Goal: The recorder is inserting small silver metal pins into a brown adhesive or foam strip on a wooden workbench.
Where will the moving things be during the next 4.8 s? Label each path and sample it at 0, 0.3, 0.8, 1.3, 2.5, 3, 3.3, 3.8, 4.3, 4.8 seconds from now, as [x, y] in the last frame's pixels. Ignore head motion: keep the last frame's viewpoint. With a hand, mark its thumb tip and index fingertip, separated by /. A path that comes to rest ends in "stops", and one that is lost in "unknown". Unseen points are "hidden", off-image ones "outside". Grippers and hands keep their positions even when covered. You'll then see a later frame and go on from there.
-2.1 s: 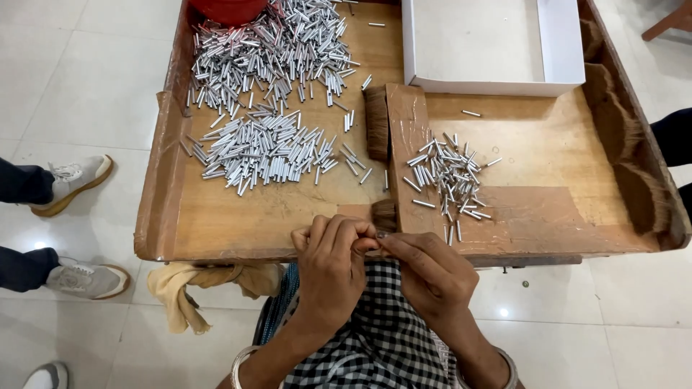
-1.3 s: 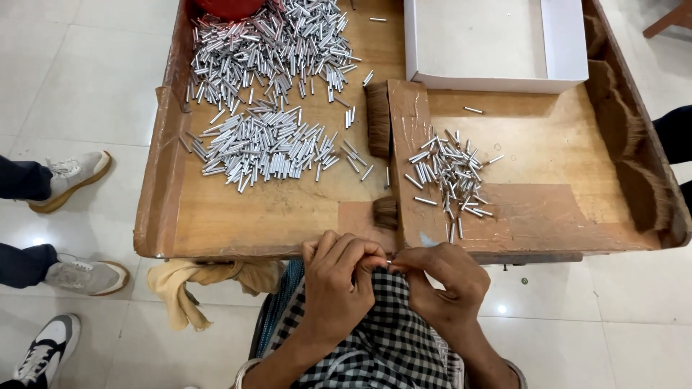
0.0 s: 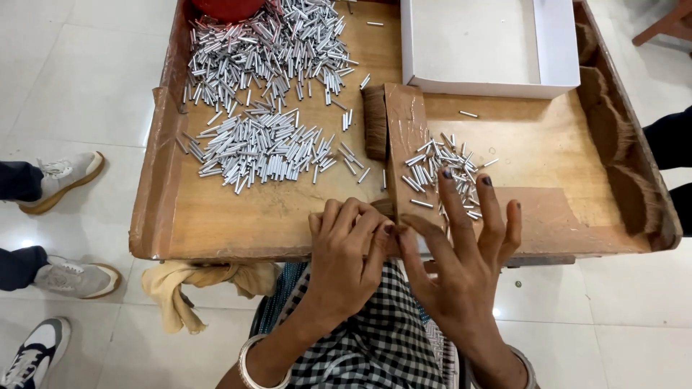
tuft of brown bristles: [396, 229] [395, 236] [395, 229] [386, 235] [375, 237] [384, 234] hidden hidden hidden hidden
left hand: [390, 230]/[387, 226] [383, 234]/[382, 231] [372, 225]/[370, 217] [365, 224]/[362, 224] [363, 237]/[361, 233] [364, 244]/[367, 240] [365, 243]/[370, 241] [375, 245]/[372, 215] [373, 217]/[373, 195] [387, 225]/[388, 217]
right hand: [402, 229]/[408, 226] [408, 237]/[404, 228] [409, 234]/[402, 230] [406, 242]/[400, 238] [397, 249]/[387, 233] [386, 255]/[392, 247] [394, 246]/[394, 229] [421, 216]/[424, 208] [385, 216]/[382, 198] [403, 230]/[404, 223]

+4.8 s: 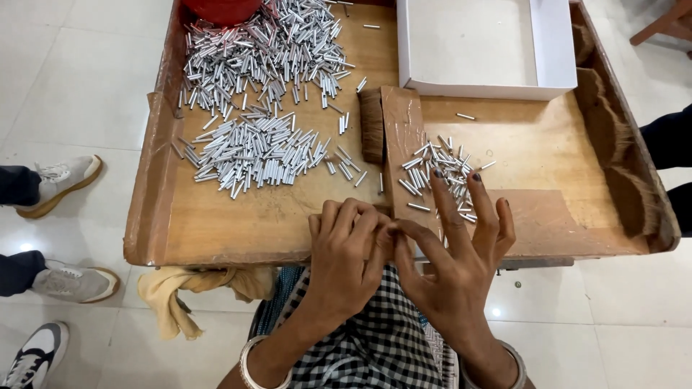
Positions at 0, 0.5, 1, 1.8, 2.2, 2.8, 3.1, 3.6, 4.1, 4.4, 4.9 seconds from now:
small silver metal tube: hidden hidden hidden [378, 247] [371, 243] [371, 239] [365, 236] [367, 247] [376, 252] [377, 254] [372, 258]
tuft of brown bristles: [393, 227] [391, 240] [391, 236] [387, 247] [377, 243] [376, 235] [375, 232] hidden hidden hidden hidden
left hand: [385, 229]/[386, 222] [373, 238]/[387, 239] [306, 178]/[297, 170] [371, 245]/[370, 242] [360, 239]/[361, 238] [358, 239]/[358, 234] [351, 240]/[355, 233] [356, 244]/[359, 241] [364, 248]/[365, 246] [360, 251]/[364, 252] [350, 255]/[358, 259]
right hand: [402, 234]/[402, 227] [417, 237]/[408, 233] [412, 236]/[400, 231] [396, 245]/[398, 240] [395, 246]/[387, 234] [387, 242]/[380, 220] [384, 250]/[379, 249] [383, 242]/[379, 239] [392, 253]/[387, 245] [389, 258]/[388, 252] [387, 260]/[390, 246]

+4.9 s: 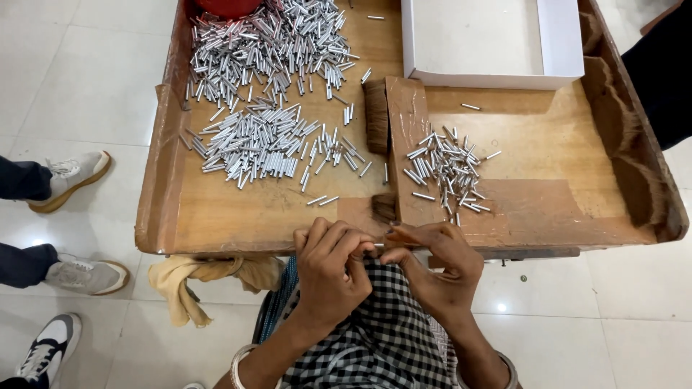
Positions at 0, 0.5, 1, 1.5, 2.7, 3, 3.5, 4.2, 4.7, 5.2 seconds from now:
small silver metal tube: [329, 200] [329, 200] hidden hidden [332, 208] [385, 239] [381, 238] [374, 232] [377, 239] [384, 247]
tuft of brown bristles: hidden hidden hidden [392, 213] [391, 229] [395, 239] [386, 238] hidden hidden hidden
left hand: [357, 242]/[365, 246] [364, 250]/[372, 248] [374, 218]/[365, 181] [379, 209]/[385, 197] [327, 209]/[324, 203] [382, 236]/[375, 238] [378, 232]/[369, 235] [369, 229]/[363, 230] [369, 234]/[368, 235] [371, 239]/[373, 242]
right hand: [394, 248]/[397, 233] [407, 247]/[401, 247] [394, 212]/[388, 197] [406, 222]/[405, 212] [406, 232]/[397, 228] [401, 237]/[404, 233] [403, 240]/[398, 229] [390, 233]/[386, 217] [392, 237]/[392, 232] [398, 248]/[394, 246]

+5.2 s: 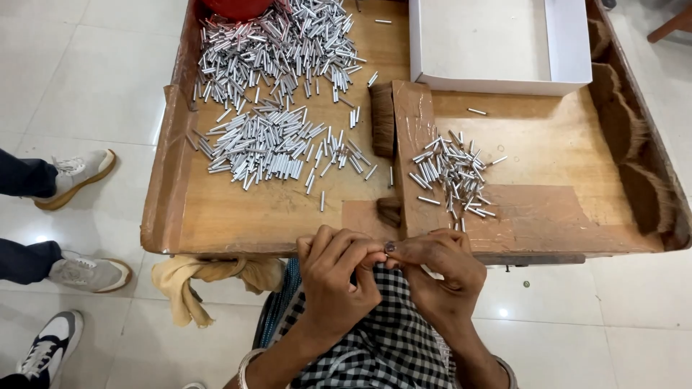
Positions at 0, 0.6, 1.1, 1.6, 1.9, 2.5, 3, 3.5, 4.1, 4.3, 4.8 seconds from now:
small silver metal tube: [386, 253] [392, 259] [450, 210] [515, 154] stops
small silver metal tube: [322, 201] [322, 201] [322, 201] [322, 201] [322, 201] [322, 201] [322, 201] [322, 201] [315, 193] [367, 232] [364, 234]
tuft of brown bristles: hidden hidden hidden hidden hidden hidden [402, 221] [398, 231] [373, 223] [376, 231] [371, 234]
left hand: [373, 245]/[375, 248] [372, 254]/[379, 256] [418, 312]/[439, 274] [359, 384]/[352, 357] [345, 209]/[356, 167] [373, 226]/[377, 208] [395, 226]/[391, 223] [384, 229]/[391, 227] [325, 201]/[313, 194] [357, 224]/[354, 227] [357, 230]/[353, 232]
right hand: [400, 254]/[397, 252] [399, 260]/[405, 258] [465, 218]/[473, 215] [400, 197]/[394, 184] [385, 223]/[383, 207] [386, 221]/[383, 208] [409, 224]/[410, 214] [424, 232]/[411, 226] [405, 229]/[390, 218] [389, 236]/[384, 226] [401, 233]/[387, 225]

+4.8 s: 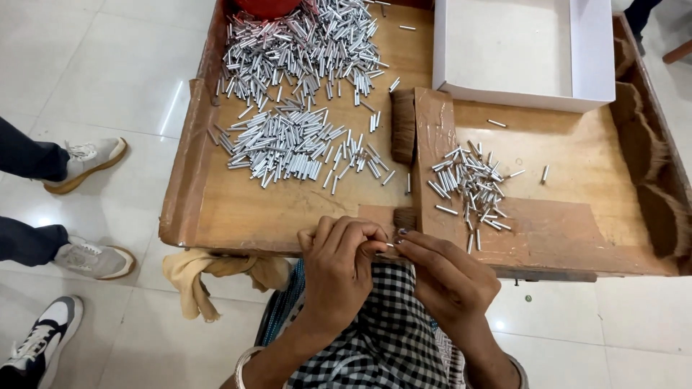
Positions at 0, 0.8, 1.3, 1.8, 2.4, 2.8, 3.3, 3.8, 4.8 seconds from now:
small silver metal tube: [389, 245] [376, 239] [326, 229] [335, 234] [365, 244] [382, 253] [404, 265] hidden hidden
tuft of brown bristles: [396, 245] [383, 235] [348, 223] [356, 228] hidden hidden hidden hidden hidden
left hand: [382, 240]/[377, 242] [370, 236]/[363, 236] [328, 227]/[328, 223] [339, 234]/[340, 234] [356, 239]/[356, 239] [368, 243]/[370, 248] [388, 260]/[386, 263] [405, 251]/[399, 216] [411, 229]/[423, 229]
right hand: [426, 246]/[414, 238] [391, 241]/[385, 226] [374, 227]/[372, 223] [362, 250]/[362, 246] [386, 247]/[381, 228] [395, 250]/[394, 239] [411, 260]/[407, 258] [455, 230]/[457, 220] [429, 239]/[438, 234]

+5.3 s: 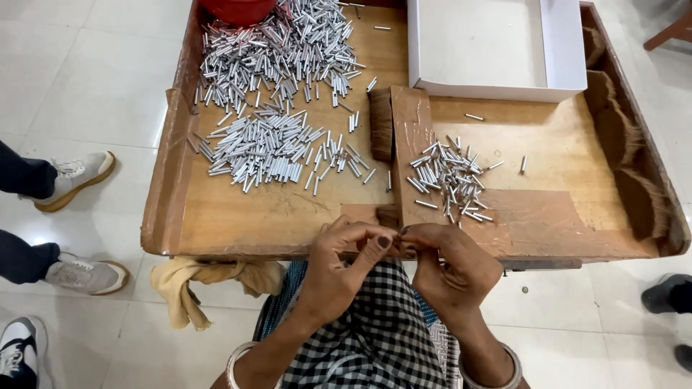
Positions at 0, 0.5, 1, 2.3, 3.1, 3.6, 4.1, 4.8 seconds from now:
small silver metal tube: hidden hidden [382, 242] [371, 238] [388, 256] hidden hidden hidden
tuft of brown bristles: [397, 237] [390, 236] [390, 242] [376, 234] hidden hidden hidden hidden
left hand: [380, 233]/[391, 233] [339, 206]/[331, 200] [370, 240]/[370, 238] [364, 237]/[362, 236] [374, 250]/[379, 249] [379, 250]/[363, 205] [381, 226]/[380, 207] [394, 236]/[389, 231]
right hand: [428, 236]/[417, 228] [413, 236]/[399, 226] [397, 242]/[401, 239] [390, 236]/[384, 231] [402, 257]/[403, 249] [413, 217]/[418, 197] [392, 225]/[393, 216] [405, 248]/[411, 222]

